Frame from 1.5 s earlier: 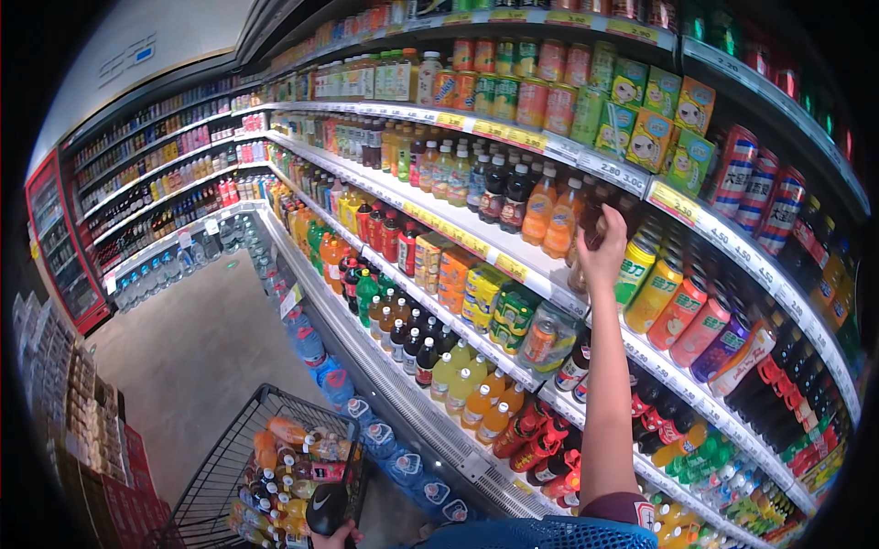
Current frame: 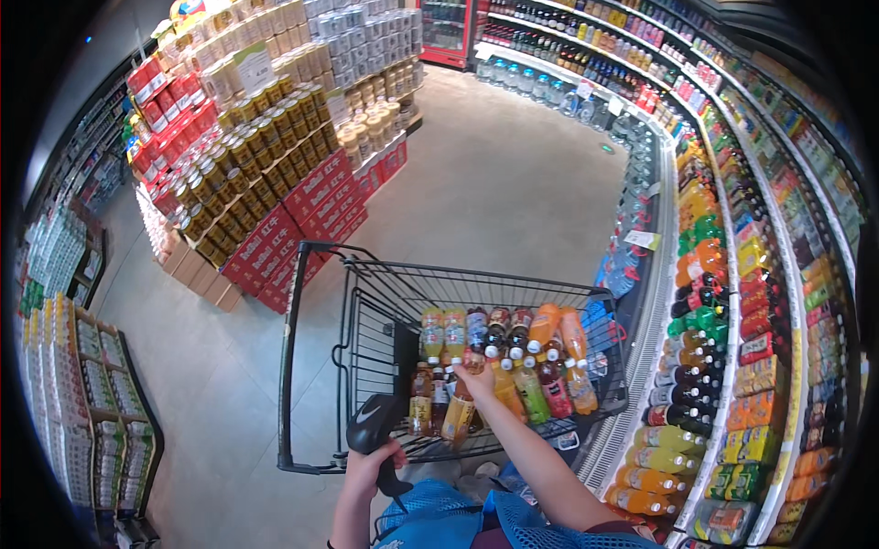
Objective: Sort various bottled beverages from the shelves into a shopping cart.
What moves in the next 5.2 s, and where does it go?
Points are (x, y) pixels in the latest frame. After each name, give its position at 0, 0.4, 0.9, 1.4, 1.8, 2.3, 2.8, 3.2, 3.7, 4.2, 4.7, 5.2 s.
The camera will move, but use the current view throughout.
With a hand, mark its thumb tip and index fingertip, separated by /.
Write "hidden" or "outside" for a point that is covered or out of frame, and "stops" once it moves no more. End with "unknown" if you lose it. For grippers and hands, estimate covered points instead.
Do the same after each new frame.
black handheld barcode scanner: (374, 424) (352, 444) (448, 398) (543, 428) (560, 449) (540, 454) (523, 458) (473, 408) (357, 409) (412, 397) (533, 417) (565, 459)
amber tea bottle with yellow label: (460, 408) (435, 414) hidden hidden hidden (437, 407) stops
tall green and yellow can: hidden hidden hidden hidden (778, 537) (748, 495) (604, 445) (527, 423) (459, 404) stops
left hand: (396, 445)/(396, 444) (373, 463)/(371, 459) (456, 426)/(454, 420) (534, 455)/(534, 447) (552, 474)/(551, 462) (536, 479)/(538, 465) (513, 490)/(521, 459) (468, 441)/(469, 402) (378, 430)/(370, 414) (421, 425)/(415, 409) (523, 445)/(529, 410) (546, 485)/(557, 452)
right hand: (454, 366)/(470, 358) (427, 396)/(445, 379) (577, 378)/(584, 369) unknown

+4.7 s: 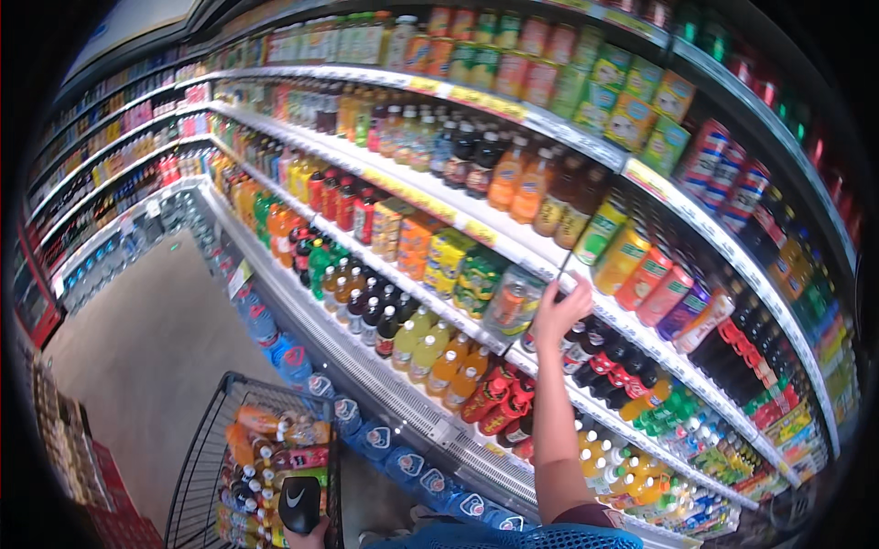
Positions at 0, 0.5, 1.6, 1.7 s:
black handheld barcode scanner: (299, 504) (353, 487) (352, 538) (347, 538)
tall yellow-orange can: (621, 261) (625, 257) (320, 489) (315, 489)
left hand: (322, 523)/(294, 504) (374, 512)/(344, 491) outside/(331, 542) outside/(329, 543)
right hand: (548, 284)/(569, 275) (611, 250)/(642, 247) (278, 467)/(273, 451) (274, 474)/(270, 457)

